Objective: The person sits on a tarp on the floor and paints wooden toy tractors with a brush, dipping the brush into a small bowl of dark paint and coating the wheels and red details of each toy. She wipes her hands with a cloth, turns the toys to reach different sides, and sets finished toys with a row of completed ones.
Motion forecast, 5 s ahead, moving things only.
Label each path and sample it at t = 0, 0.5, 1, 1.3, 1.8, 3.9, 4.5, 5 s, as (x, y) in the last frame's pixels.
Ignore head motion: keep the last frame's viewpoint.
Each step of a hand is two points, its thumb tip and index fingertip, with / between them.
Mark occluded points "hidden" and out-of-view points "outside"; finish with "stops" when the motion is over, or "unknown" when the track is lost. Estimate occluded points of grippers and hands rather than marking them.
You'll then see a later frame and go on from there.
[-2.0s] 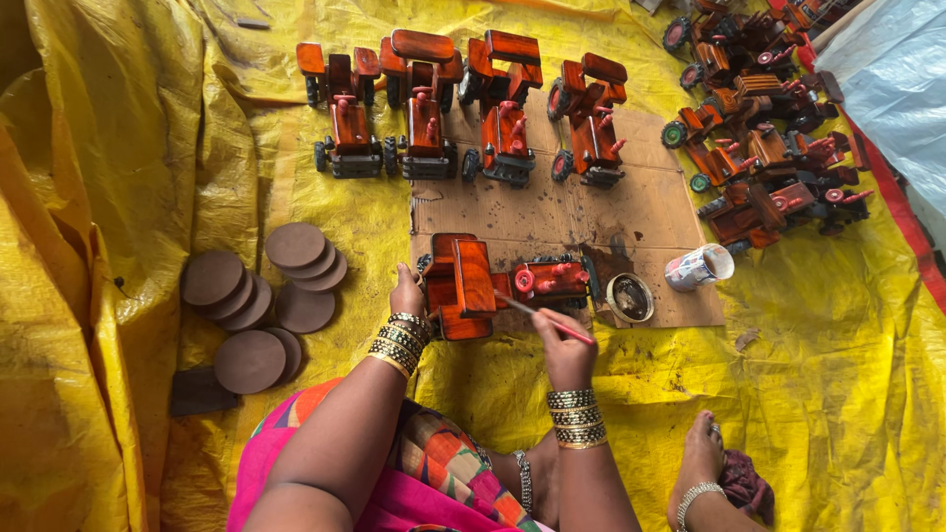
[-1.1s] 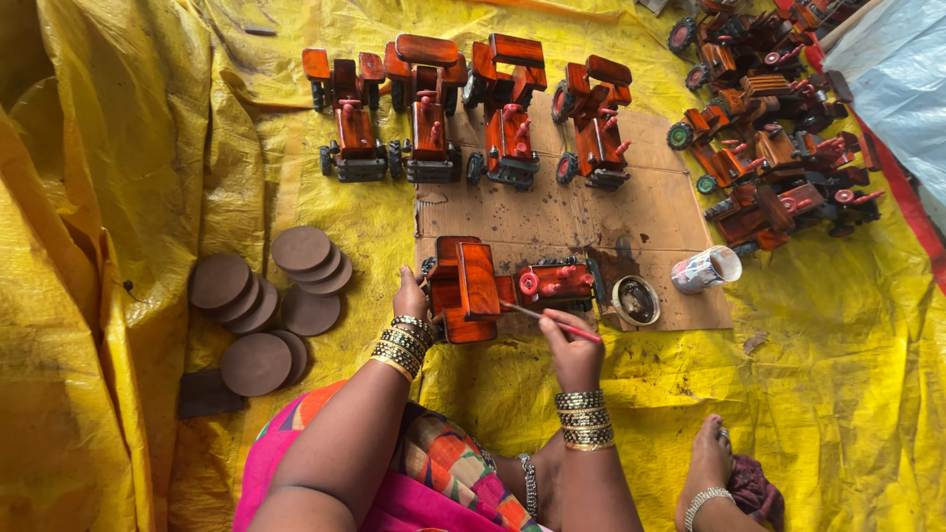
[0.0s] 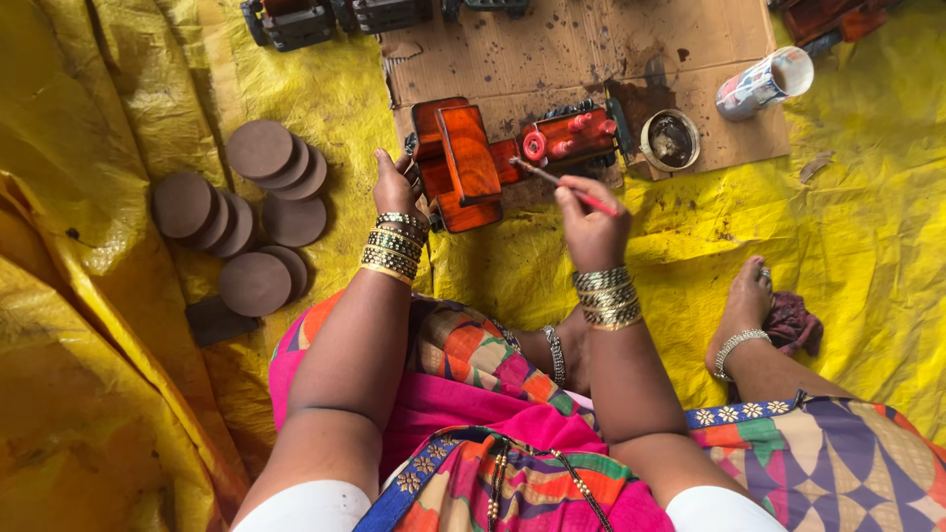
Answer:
red-handled paintbrush: (563, 185) (542, 181) (526, 204) (640, 188) (905, 266) (920, 411) (931, 345) (912, 384)
left hand: (377, 150)/(412, 154) (375, 151)/(407, 155) (345, 141)/(397, 133) (356, 133)/(394, 114) (375, 126)/(397, 134) (547, 350)/(535, 342) (489, 199)/(514, 199) (530, 212)/(555, 199)
right hand: (559, 190)/(562, 180) (534, 192)/(540, 182) (515, 206)/(515, 195) (649, 209)/(637, 193) (895, 262)/(896, 248) (878, 411)/(898, 399) (922, 366)/(911, 356) (900, 394)/(901, 386)

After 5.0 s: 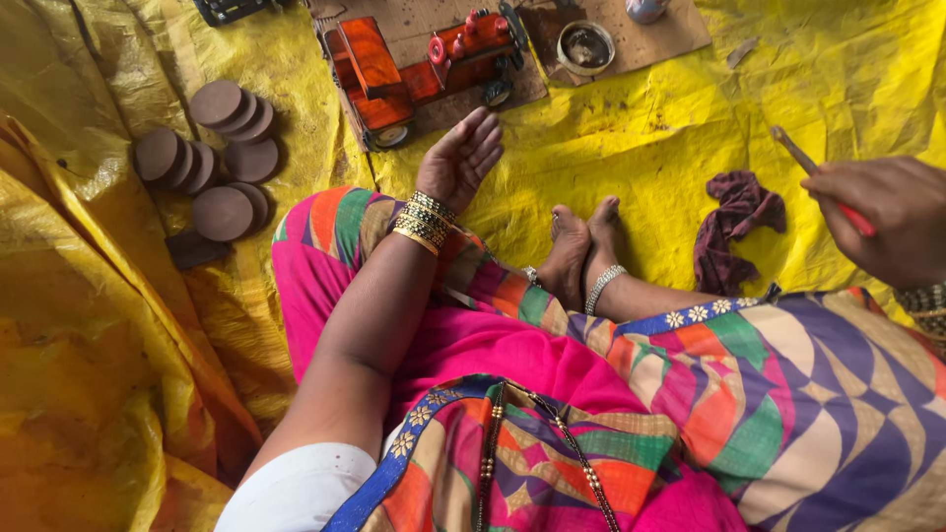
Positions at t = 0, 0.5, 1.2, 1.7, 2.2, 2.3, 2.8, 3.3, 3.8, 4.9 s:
red-handled paintbrush: (822, 180) (791, 163) (652, 86) (645, 88) (642, 96) (639, 99) (694, 127) (740, 58) (666, 116) (720, 166)
left hand: (456, 123)/(481, 112) (458, 132)/(453, 164) (426, 119)/(451, 128) (428, 116)/(452, 121) (423, 116)/(448, 121) (421, 116)/(447, 121) (431, 107)/(453, 118) (434, 112)/(454, 122) (431, 112)/(460, 122) (430, 98)/(452, 89)
right hand: (816, 196)/(811, 185) (786, 185)/(785, 164) (650, 111)/(646, 84) (640, 113)/(637, 88) (635, 120)/(634, 92) (634, 122)/(632, 95) (686, 146)/(686, 121) (728, 61)/(716, 42) (658, 133)/(656, 118) (696, 180)/(698, 168)

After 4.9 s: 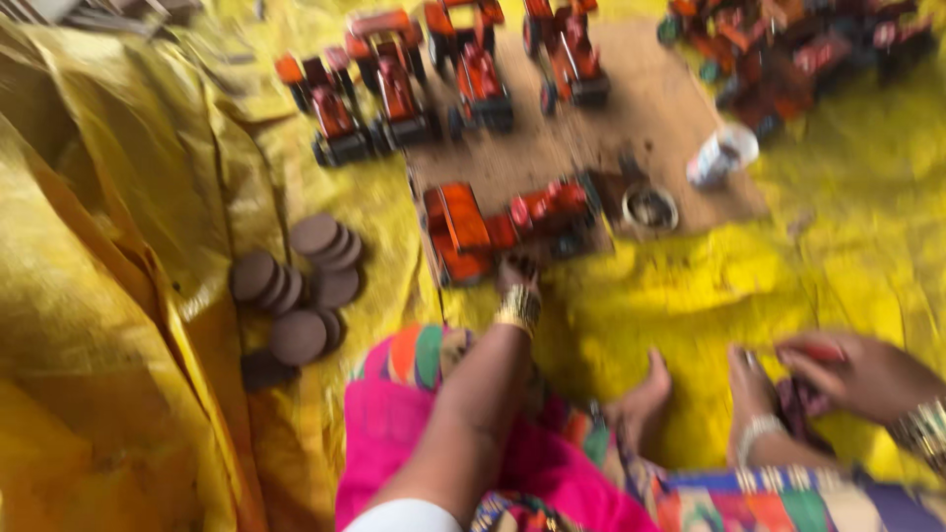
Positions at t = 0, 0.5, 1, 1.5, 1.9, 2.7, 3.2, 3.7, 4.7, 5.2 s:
red-orange wooden toy tractor: (503, 228) (503, 226) (492, 235) (479, 236) (492, 249) (556, 277) (552, 268) (528, 265) (560, 279) (585, 296)
red-handled paintbrush: (806, 352) (831, 374) (826, 358) (818, 351) (788, 346) (819, 314) (815, 322) (812, 358) (816, 377) (828, 335)
left hand: (499, 238)/(521, 232) (493, 244)/(501, 250) (483, 238)/(497, 225) (459, 228)/(487, 208) (465, 228)/(504, 209) (498, 261)/(571, 252) (501, 250)/(562, 247) (478, 242)/(537, 224) (511, 242)/(593, 239) (533, 258)/(606, 251)
right hand: (780, 363)/(780, 348) (815, 381)/(812, 365) (821, 368)/(819, 351) (809, 361)/(803, 345) (780, 356)/(776, 346) (827, 313)/(820, 299) (821, 326)/(817, 316) (820, 366)/(816, 351) (816, 389)/(804, 370) (823, 341)/(826, 331)

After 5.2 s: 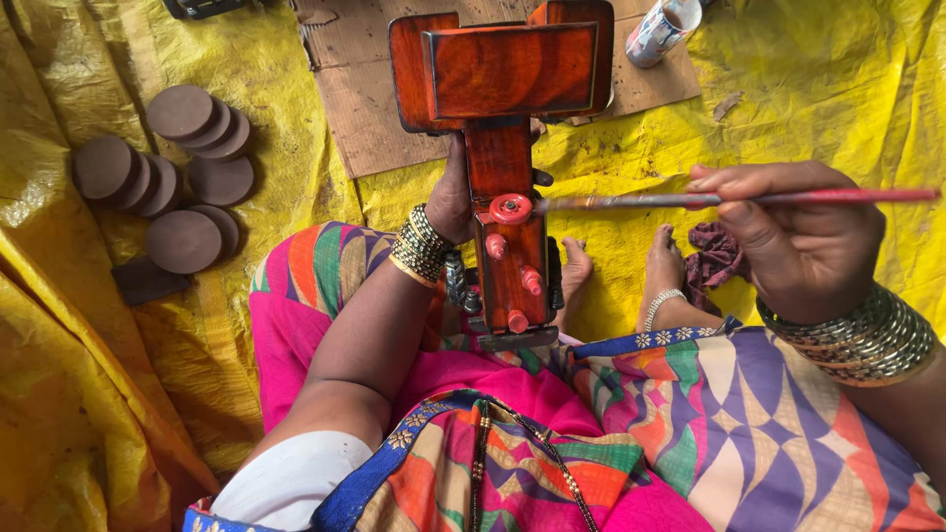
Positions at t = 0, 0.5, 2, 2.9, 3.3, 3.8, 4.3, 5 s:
red-orange wooden toy tractor: (500, 166) (492, 154) (468, 134) (459, 126) (453, 123) (450, 118) (449, 111) (459, 120)
red-handled paintbrush: (735, 199) (709, 243) (673, 234) (645, 250) (649, 236) (631, 248) (636, 255) (595, 248)
left hand: (448, 132)/(530, 125) (435, 127)/(508, 118) (410, 112)/(484, 98) (398, 117)/(460, 97) (396, 117)/(458, 94) (406, 122)/(459, 99) (409, 123)/(456, 103) (415, 121)/(466, 107)
right hand: (729, 205)/(734, 195) (703, 252)/(696, 234) (676, 248)/(669, 232) (639, 272)/(636, 251) (648, 257)/(642, 235) (636, 272)/(627, 256) (634, 274)/(625, 253) (603, 271)/(579, 248)

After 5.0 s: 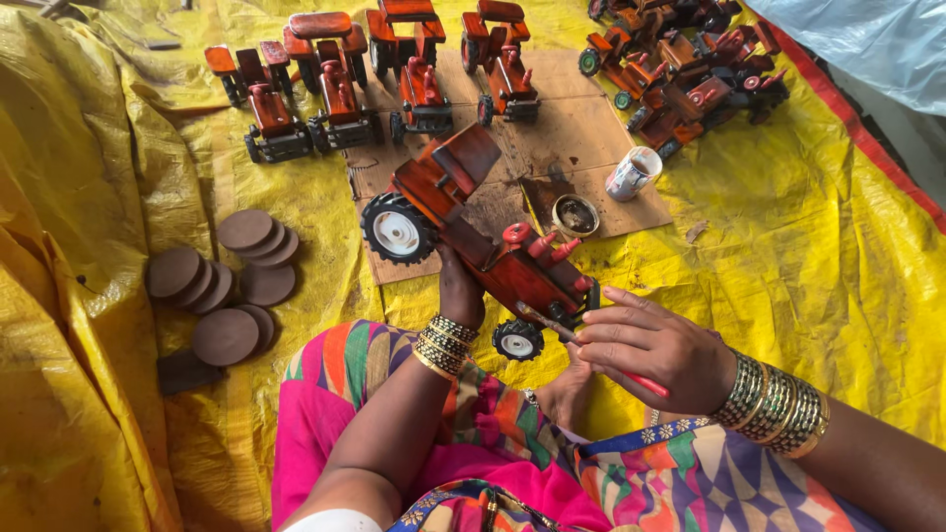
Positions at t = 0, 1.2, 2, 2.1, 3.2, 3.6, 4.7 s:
red-orange wooden toy tractor: (473, 244) (472, 241) (473, 240) (477, 243) (482, 257) (483, 257) (521, 294)
red-handled paintbrush: (593, 349) (586, 336) (586, 338) (580, 336) (673, 303) (659, 276) (603, 300)
left hand: (436, 244)/(478, 234) (440, 243)/(470, 228) (453, 244)/(464, 230) (456, 247)/(472, 234) (433, 243)/(494, 232) (439, 239)/(502, 237) (479, 259)/(541, 265)
right hand: (602, 370)/(579, 348) (609, 358)/(583, 340) (614, 361)/(584, 342) (608, 362)/(579, 341) (674, 311)/(675, 298) (659, 296)/(658, 279) (630, 329)/(603, 311)

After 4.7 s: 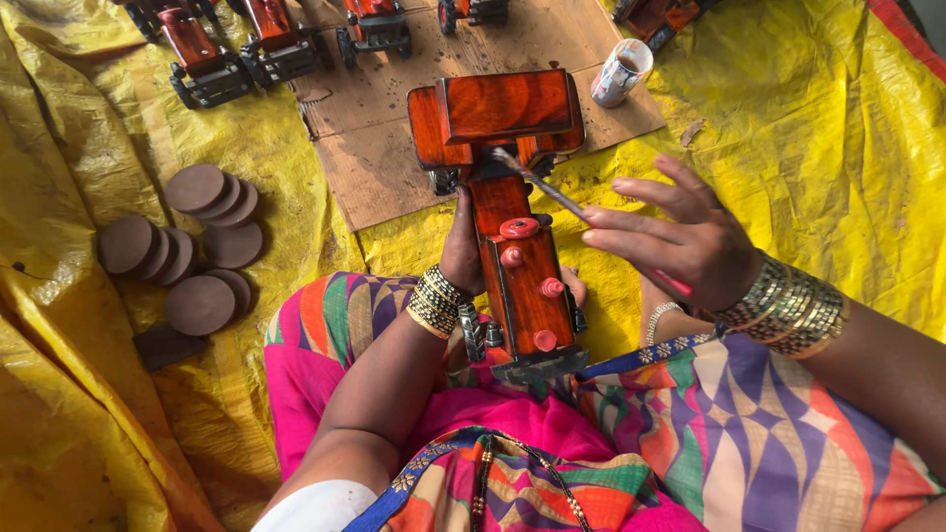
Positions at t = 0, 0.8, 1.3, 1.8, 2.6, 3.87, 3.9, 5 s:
red-orange wooden toy tractor: (506, 222) (514, 221) (511, 215) (434, 172) (282, 173) (310, 176) (312, 176) (305, 183)
red-handled paintbrush: (591, 222) (615, 191) (620, 178) (634, 171) (611, 131) (600, 157) (599, 155) (598, 143)
left hand: (456, 189)/(524, 188) (466, 193)/(529, 193) (464, 188)/(530, 191) (376, 173)/(431, 145) (226, 204)/(298, 160) (269, 198)/(314, 187) (269, 198)/(315, 187) (273, 205)/(313, 197)
right hand: (622, 249)/(592, 234) (617, 202)/(616, 184) (622, 193)/(619, 175) (639, 187)/(638, 162) (616, 133)/(620, 124) (603, 156)/(605, 150) (603, 153)/(605, 147) (596, 144)/(596, 144)

